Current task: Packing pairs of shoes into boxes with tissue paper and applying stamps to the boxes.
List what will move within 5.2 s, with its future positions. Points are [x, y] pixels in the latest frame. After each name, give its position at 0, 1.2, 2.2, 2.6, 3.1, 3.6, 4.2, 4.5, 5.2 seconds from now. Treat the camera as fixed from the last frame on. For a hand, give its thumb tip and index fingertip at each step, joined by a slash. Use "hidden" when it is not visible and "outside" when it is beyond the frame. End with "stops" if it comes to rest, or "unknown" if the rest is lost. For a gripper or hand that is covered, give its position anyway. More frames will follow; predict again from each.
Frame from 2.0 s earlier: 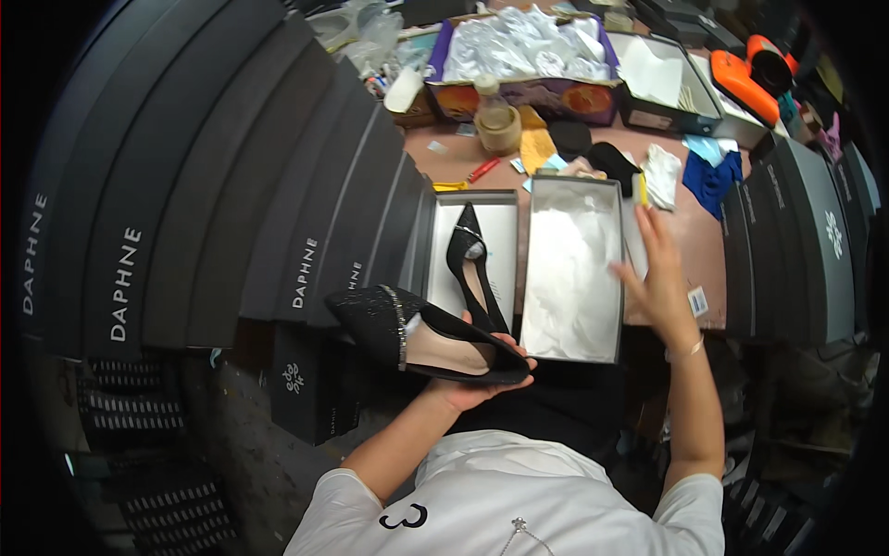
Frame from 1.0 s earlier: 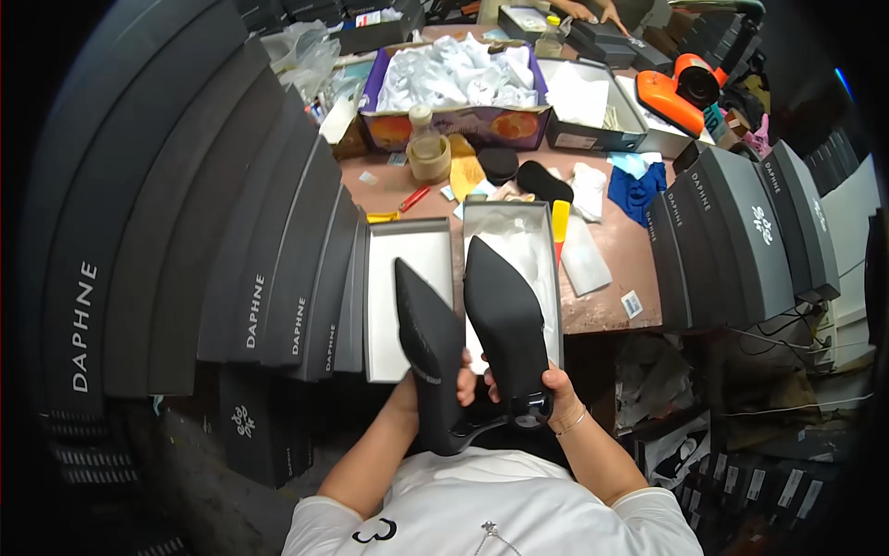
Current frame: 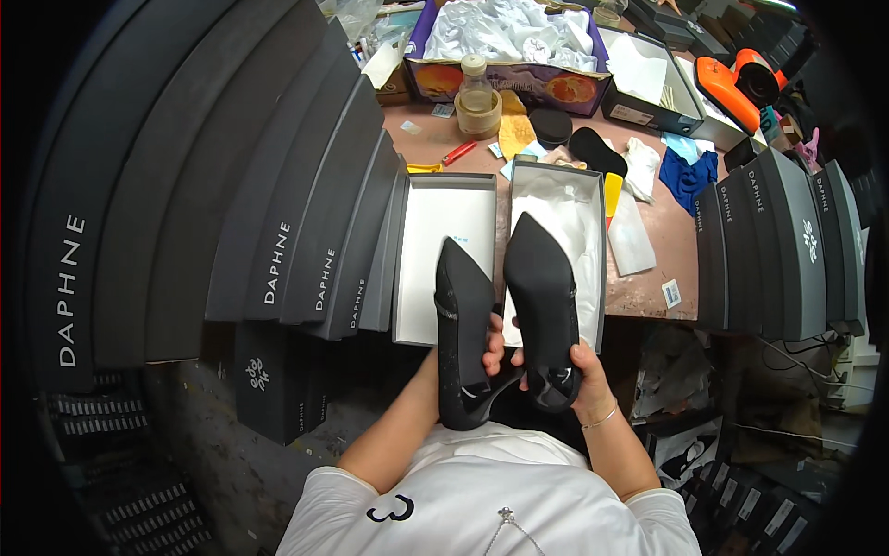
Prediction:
black pointed high-heel shoe: [543, 306] [523, 281] [561, 248] [561, 248] [561, 248] [561, 248] [561, 248] [561, 248] [709, 230]
black pointed high-heel shoe: [463, 331] [452, 289] [466, 259] [415, 386] [428, 313] [500, 362] [399, 296] [448, 250] [430, 246]
yellow and red brush: [611, 199] [611, 199] [611, 199] [611, 199] [622, 203] [507, 315] [555, 338] [671, 246] [671, 246]
translucent white shoe bag: [569, 229] [569, 229] [569, 229] [569, 229] [569, 229] [569, 229] [569, 229] [569, 229] [553, 254]
left hand: [472, 318]/[501, 322] [433, 315]/[448, 281] [392, 334]/[385, 279] [444, 314]/[495, 331] [439, 276]/[479, 284] [450, 270]/[473, 275] [427, 252]/[463, 272] [426, 278]/[470, 304] [551, 313]/[547, 294]
right hand: [577, 347]/[525, 327] [505, 411]/[536, 328] [508, 334]/[516, 278] [520, 314]/[535, 263] [618, 219]/[637, 191] [499, 353]/[484, 316] [577, 364]/[561, 335] [589, 267]/[612, 214] [701, 260]/[696, 252]

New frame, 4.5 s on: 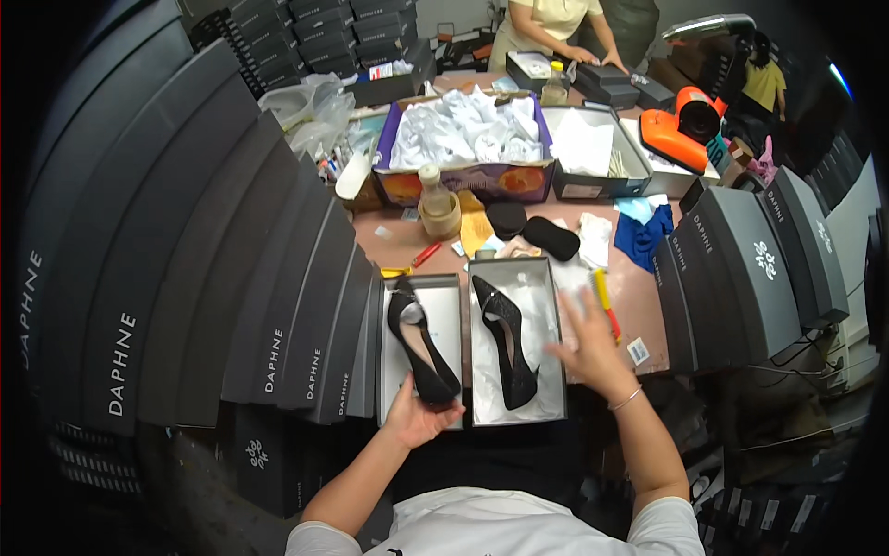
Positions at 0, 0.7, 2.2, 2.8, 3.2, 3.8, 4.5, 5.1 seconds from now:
black pointed high-heel shoe: [506, 341] [661, 286] [668, 303] [652, 324] [551, 364] [532, 369] [515, 331] [596, 349]
black pointed high-heel shoe: [421, 343] [402, 350] stops
translucent white shoe bag: [533, 334] [521, 337] [496, 349] [497, 259] [469, 288] [453, 298] [528, 358] [581, 346]
left hand: [406, 369]/[447, 389] [523, 389]/[519, 373] [470, 325]/[482, 307] [486, 244]/[477, 242] [455, 319]/[461, 297] [478, 356]/[484, 322] [557, 502]/[579, 477] [539, 412]/[525, 354]
right hand: [551, 344]/[565, 293] [663, 314]/[658, 307] [537, 347]/[538, 326] [658, 374]/[665, 334] [594, 376]/[565, 369] [598, 366]/[566, 368] [490, 377]/[499, 338] [621, 399]/[605, 350]

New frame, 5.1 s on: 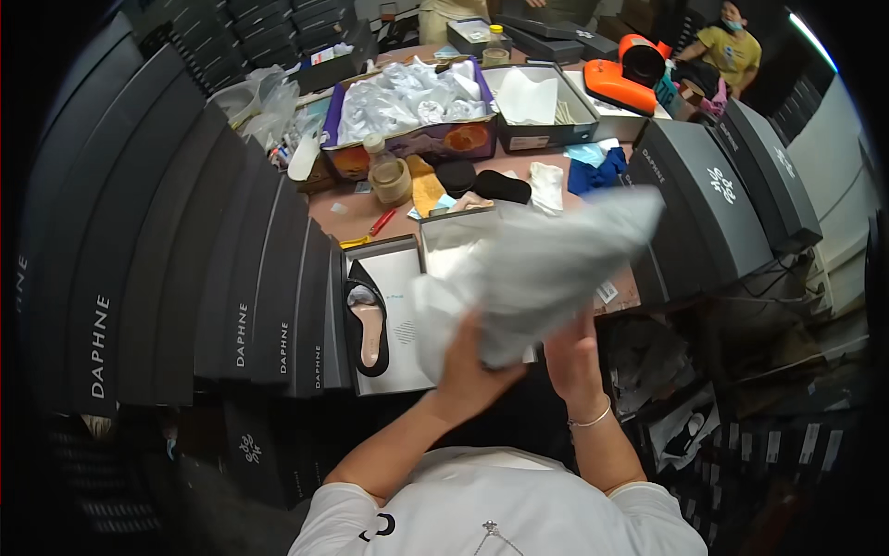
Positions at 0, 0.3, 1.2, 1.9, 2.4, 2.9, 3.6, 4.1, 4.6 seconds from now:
black pointed high-heel shoe: [549, 278] [578, 347] [481, 343] [605, 293] [610, 304] [596, 298] [616, 277] [463, 312] [465, 291]
translucent white shoe bag: [535, 278] [574, 345] [483, 342] [595, 296] [601, 303] [586, 300] [606, 276] [464, 312] [465, 291]
translucent white shoe bag: [453, 259] [453, 259] [392, 265] [435, 284] [441, 329] [441, 329] [452, 286] [349, 313] [378, 374]
small white paper insert: hidden hidden hidden hidden [484, 270] [478, 271] [485, 164] stops
left hand: [508, 355]/[482, 295] [525, 365]/[541, 295] [334, 234]/[337, 210] [485, 323]/[481, 291] [468, 255]/[470, 265] [467, 260]/[464, 249] [404, 310]/[417, 294] [300, 308]/[292, 285] [350, 407]/[357, 383]
right hand: [586, 329]/[566, 287] [595, 363]/[576, 336] [471, 334]/[475, 318] [618, 305]/[603, 280] [623, 314]/[609, 292] [606, 315]/[592, 287] [633, 298]/[615, 266] [480, 326]/[495, 272] [486, 312]/[494, 257]

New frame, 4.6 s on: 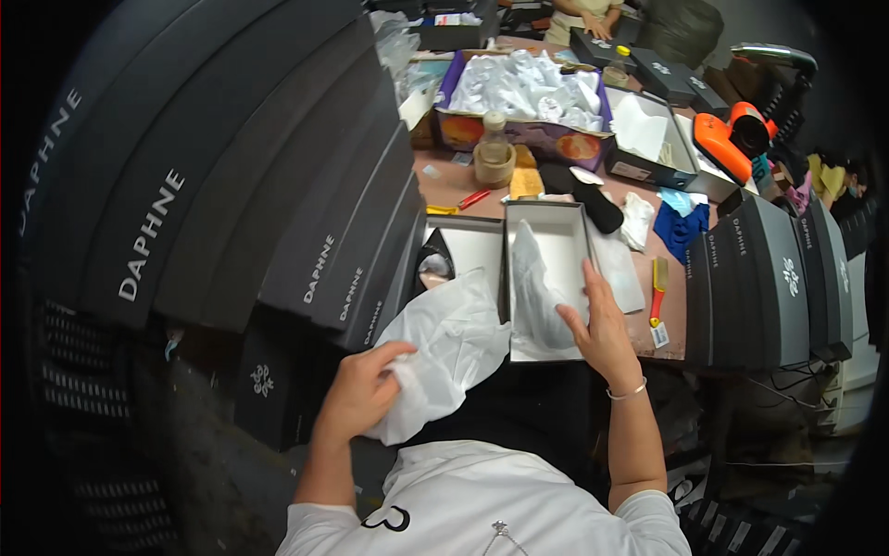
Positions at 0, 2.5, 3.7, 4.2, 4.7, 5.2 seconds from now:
black pointed high-heel shoe: [435, 261] [587, 319] [401, 278] [596, 373] [636, 407] [678, 407]
translucent white shoe bag: [442, 350] [519, 257] [427, 299] [606, 373] [636, 407] [679, 405]
white foam strip: [618, 272] [618, 272] [618, 272] [618, 272] [610, 290] [590, 244]
left hand: [400, 376]/[415, 353] [552, 351]/[574, 332] [407, 330]/[396, 286] [604, 357]/[615, 318] [612, 272]/[623, 270] [571, 261]/[589, 256]
right hand: [561, 319]/[584, 269] [632, 350]/[595, 325] [520, 397]/[508, 371] [608, 373]/[603, 352] [651, 402]/[645, 387] [700, 410]/[685, 389]

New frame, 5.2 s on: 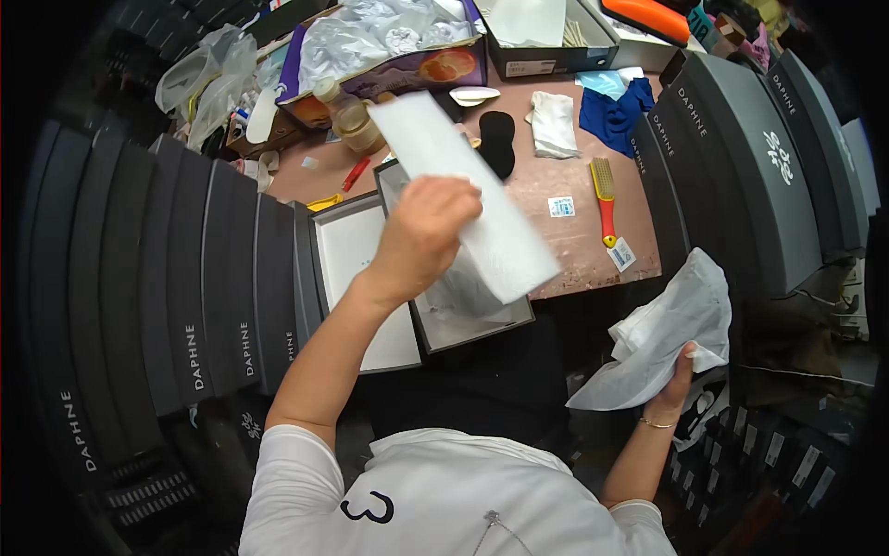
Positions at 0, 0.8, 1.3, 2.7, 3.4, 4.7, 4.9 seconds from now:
black pointed high-heel shoe: [664, 341] [465, 252] [464, 267] [485, 273] [485, 273] hidden hidden
gray shoebox lid: [364, 278] [364, 278] [364, 278] [364, 278] [359, 278] [468, 273] [473, 272]
translucent white shoe bag: [664, 338] [456, 249] [459, 263] [476, 274] [476, 274] hidden hidden
small desiccant packet: [561, 207] [561, 207] [561, 207] [581, 231] [475, 227] hidden hidden
small desiccant packet: hidden [391, 162] [391, 162] [367, 160] [465, 345] hidden hidden
left hand: [453, 222]/[469, 211] [485, 306]/[478, 294] [452, 332]/[453, 305] [365, 168]/[362, 166] [390, 330]/[391, 332] [423, 309]/[413, 283] [431, 303]/[428, 284]
right hand: [689, 346]/[668, 316] [470, 238]/[465, 187] [466, 233]/[458, 206] [578, 209]/[582, 204] [533, 305]/[551, 263] [508, 271]/[513, 273] [512, 267]/[509, 274]

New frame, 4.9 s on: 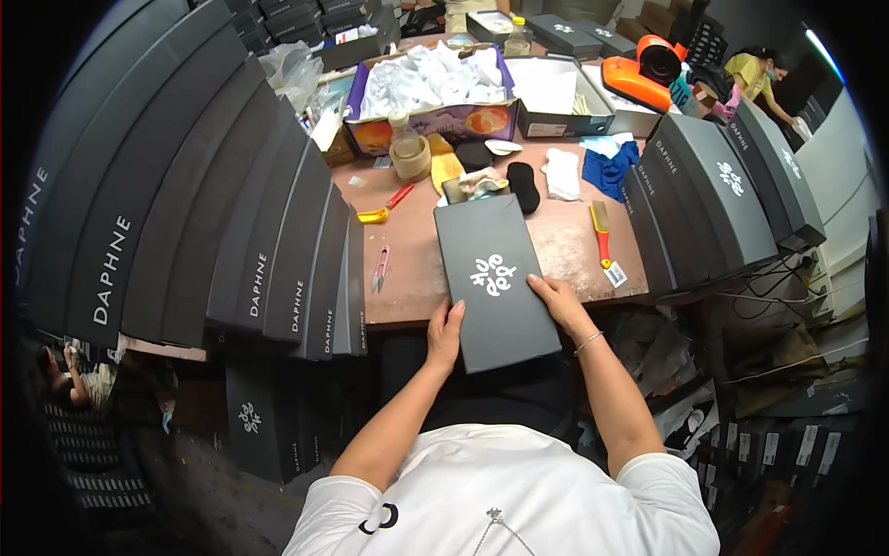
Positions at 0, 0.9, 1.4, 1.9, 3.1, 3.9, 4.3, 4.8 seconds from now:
gray shoebox base: [496, 288] [487, 301] [481, 299] [455, 278] [409, 245] [459, 210] [475, 259] [471, 291]
gray shoebox lid: [495, 282] [470, 247] [465, 242] [427, 242] [388, 213] [437, 202] [431, 234] [422, 258]
dark blue cloth: [608, 170] [608, 170] [608, 170] [608, 170] [607, 171] [489, 213] [454, 139] [534, 170]
left hand: [458, 306]/[452, 296] [414, 252]/[445, 263] [444, 310]/[412, 256] [413, 298]/[384, 269] [398, 302]/[328, 244] [494, 296]/[443, 252] [489, 315]/[392, 251] [494, 326]/[401, 264]
right hand: [529, 276]/[522, 288] [541, 273]/[536, 237] [528, 272]/[531, 230] [484, 226]/[483, 194] [599, 167]/[604, 151] [434, 272]/[429, 235] [465, 151]/[448, 115] [447, 200]/[413, 163]

